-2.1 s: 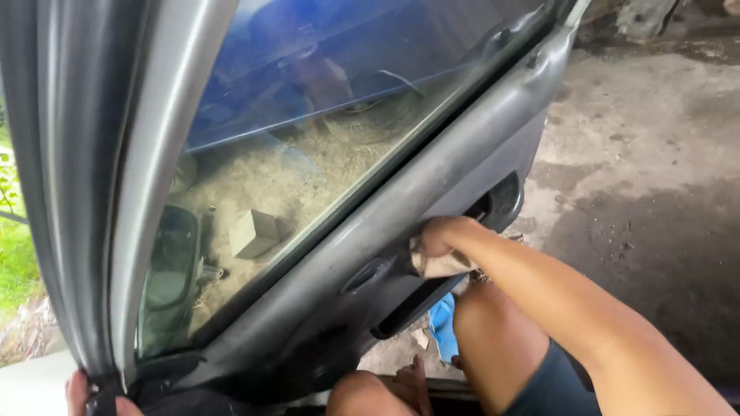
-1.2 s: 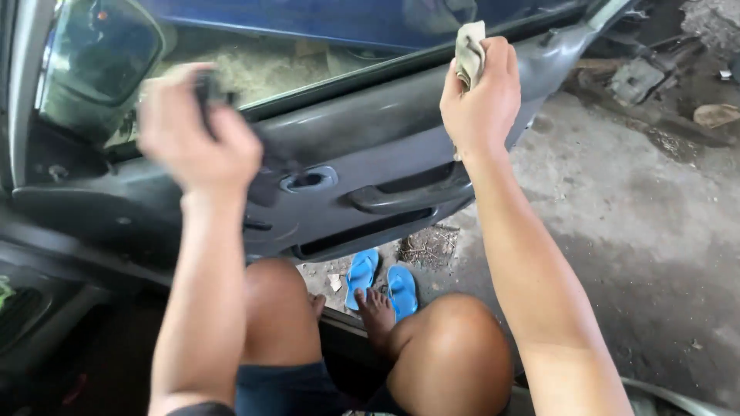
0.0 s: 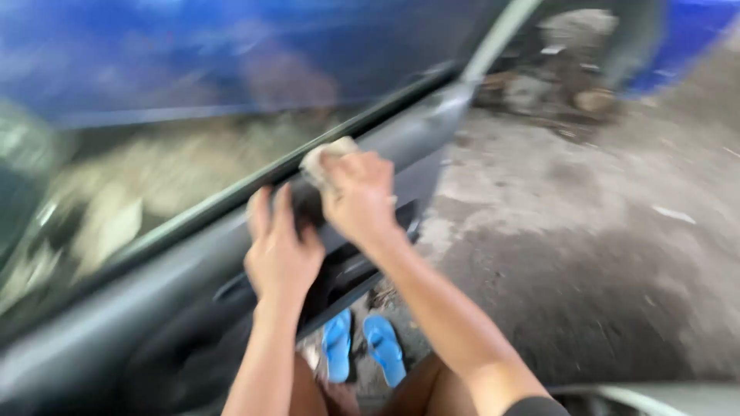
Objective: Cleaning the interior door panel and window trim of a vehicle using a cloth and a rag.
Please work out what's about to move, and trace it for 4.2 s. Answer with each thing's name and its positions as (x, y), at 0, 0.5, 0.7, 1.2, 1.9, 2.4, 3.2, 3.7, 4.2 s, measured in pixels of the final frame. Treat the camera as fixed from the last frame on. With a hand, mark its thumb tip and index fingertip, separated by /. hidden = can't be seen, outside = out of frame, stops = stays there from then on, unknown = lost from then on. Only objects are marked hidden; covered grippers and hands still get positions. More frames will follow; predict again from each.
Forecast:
beige cloth: (328, 162) (351, 154) (328, 170) (347, 167) (346, 171) (410, 139) (386, 151) (426, 132) (338, 175)
black rag: (310, 220) (335, 233) (332, 248) (324, 253) (323, 256) (326, 248) (343, 239) (359, 302) (361, 309)
grey car door with window: (277, 214) (300, 198) (291, 210) (277, 203) (267, 204) (263, 211) stops
left hand: (305, 219)/(286, 184) (333, 222)/(321, 193) (330, 221)/(317, 196) (323, 221)/(310, 189) (327, 220)/(312, 189) (325, 218)/(321, 193) (342, 230)/(340, 214) (374, 265)/(370, 246) (383, 262)/(370, 249)
right hand: (332, 176)/(324, 155) (354, 175)/(344, 144) (344, 188)/(324, 161) (335, 179)/(319, 156) (328, 201)/(302, 191) (376, 165)/(367, 142) (350, 177)/(337, 157) (396, 160)/(387, 135) (315, 213)/(287, 193)

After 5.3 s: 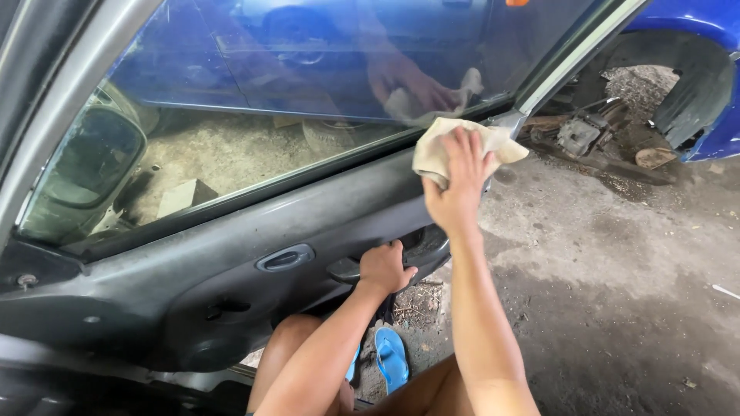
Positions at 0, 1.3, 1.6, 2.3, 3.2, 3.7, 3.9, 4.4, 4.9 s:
beige cloth: (462, 148) (514, 107) (498, 133) (507, 128) (510, 115) (483, 175) (505, 153) (487, 152) (442, 161)
right hand: (433, 175)/(439, 138) (510, 134)/(518, 106) (494, 145)/(494, 134) (499, 131)/(504, 117) (503, 120)/(511, 129) (493, 161)/(499, 180) (522, 141)/(531, 146) (466, 164)/(475, 143) (408, 184)/(404, 166)

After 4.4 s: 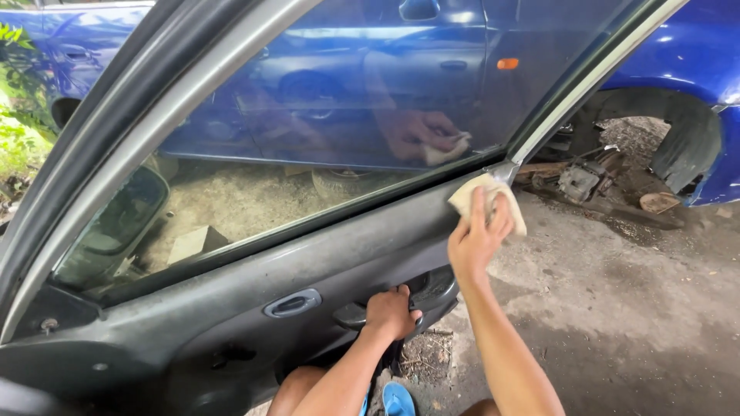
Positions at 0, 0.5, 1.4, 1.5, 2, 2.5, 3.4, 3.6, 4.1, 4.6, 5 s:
beige cloth: (486, 201) (444, 210) (411, 236) (398, 251) (513, 257) (466, 315) (598, 343) (554, 349) (667, 373) (564, 331) (570, 326)
black rag: (393, 352) (391, 362) (388, 370) (391, 374) outside (422, 381) (430, 390) (423, 391) (426, 400) (425, 394) (408, 395)
grey car door with window: (310, 252) (310, 254) (307, 264) (312, 267) (312, 296) (316, 323) (326, 329) (320, 330) (333, 336) (336, 335) (329, 333)
left hand: (420, 314)/(402, 296) (419, 315)/(400, 302) (428, 328)/(409, 314) (430, 331)/(409, 316) (438, 381)/(412, 362) (437, 394)/(411, 389) (433, 398)/(447, 381) (416, 402)/(437, 380) (431, 409)/(430, 395) (431, 401)/(418, 391) (411, 390)/(393, 404)
right hand: (467, 212)/(474, 193) (412, 232)/(408, 214) (383, 262)/(375, 241) (384, 271)/(368, 255) (467, 262)/(461, 249) (433, 319)/(424, 302) (570, 350)/(576, 332) (501, 346)/(501, 322) (695, 396)/(677, 370) (569, 332)/(573, 312) (569, 324)/(576, 321)

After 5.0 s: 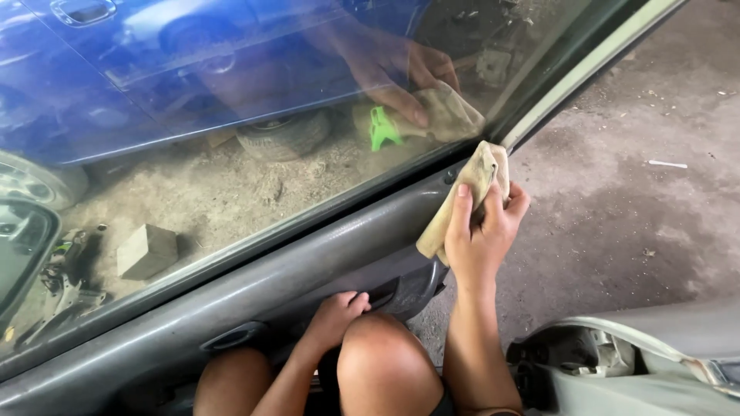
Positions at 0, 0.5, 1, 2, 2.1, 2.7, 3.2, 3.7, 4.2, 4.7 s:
beige cloth: (468, 191) (459, 195) (460, 214) (480, 174) (463, 188) (463, 196) (487, 186) (469, 179) (458, 192) (447, 229)
black rag: (364, 303) (374, 254) (418, 210) (440, 186) (434, 188) (443, 189) (459, 184) (451, 189) (440, 202) (433, 201)
grey car door with window: (268, 275) (275, 276) (274, 266) (299, 258) (298, 264) (305, 261) (303, 259) (326, 247) (320, 252) (325, 248)
left hand: (366, 298)/(353, 315) (394, 258)/(363, 226) (431, 198)/(424, 201) (413, 228)/(441, 188) (413, 232)/(438, 190) (427, 229)/(448, 180) (463, 202)/(459, 165) (457, 188)/(464, 167) (446, 199)/(444, 173) (439, 215)/(431, 171)
right hand: (466, 189)/(474, 184) (456, 199)/(456, 194) (466, 205)/(459, 219) (478, 184)/(474, 163) (462, 198)/(460, 168) (457, 217)/(451, 186) (482, 197)/(482, 173) (465, 195)/(465, 167) (454, 201)/(454, 173) (447, 225)/(437, 207)

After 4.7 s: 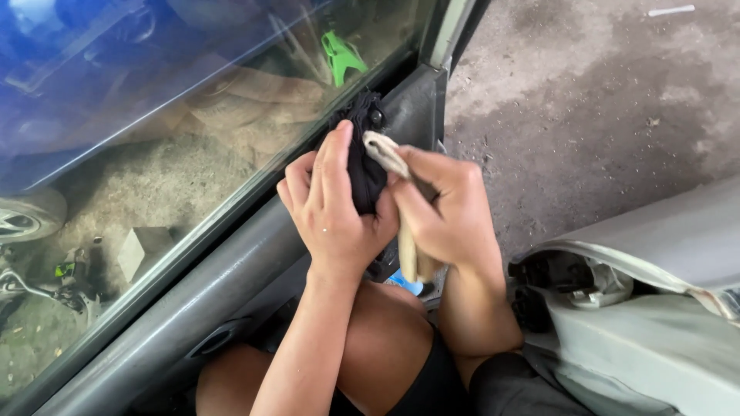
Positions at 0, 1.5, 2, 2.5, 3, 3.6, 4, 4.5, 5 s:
beige cloth: (399, 185) (415, 178) (445, 136) (413, 146) (454, 164) (453, 165) (461, 145) (450, 190) (407, 173)
grey car door with window: (240, 260) (246, 260) (247, 261) (238, 263) (241, 266) (241, 273) (226, 283) (238, 275) (240, 276)
right hand: (398, 180)/(381, 160) (423, 166)/(404, 144) (440, 136)/(431, 142) (418, 163)/(408, 160) (453, 148)/(455, 167) (462, 134)/(463, 157) (465, 128)/(473, 164) (455, 165)/(469, 190) (406, 156)/(417, 186)

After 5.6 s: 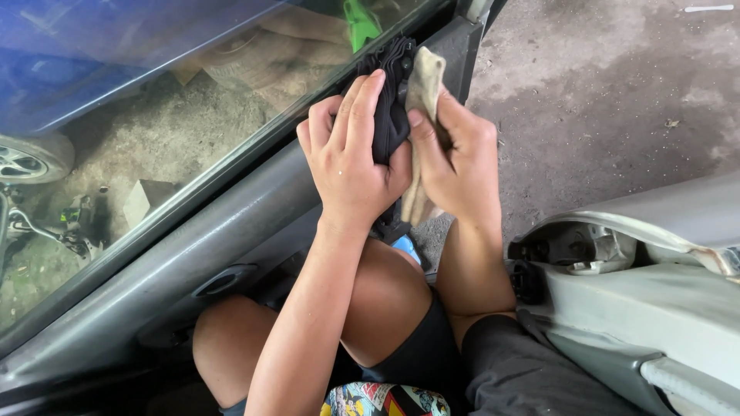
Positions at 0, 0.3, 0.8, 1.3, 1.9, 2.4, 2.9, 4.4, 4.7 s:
beige cloth: (423, 121) (429, 120) (440, 131) (451, 114) (468, 104) (455, 115) (431, 124) (442, 132) (435, 156)
black rag: (391, 116) (389, 111) (389, 114) (389, 116) (389, 115) (393, 118) (400, 125) (408, 117) (404, 118)
grey car door with window: (254, 208) (255, 207) (257, 207) (263, 206) (269, 205) (263, 205) (236, 220) (213, 254) (212, 255)
left hand: (396, 133)/(377, 76) (397, 134)/(378, 77) (395, 134)/(377, 78) (401, 137)/(377, 79) (400, 139)/(375, 80) (399, 139)/(380, 80) (401, 136)/(388, 70) (404, 145)/(393, 83) (403, 145)/(393, 82)
right hand: (420, 110)/(428, 138) (427, 108)/(428, 139) (439, 110)/(446, 143) (454, 97)/(453, 125) (471, 84)/(479, 120) (451, 98)/(458, 123) (425, 100)/(437, 74) (446, 95)/(445, 68) (434, 110)/(432, 87)

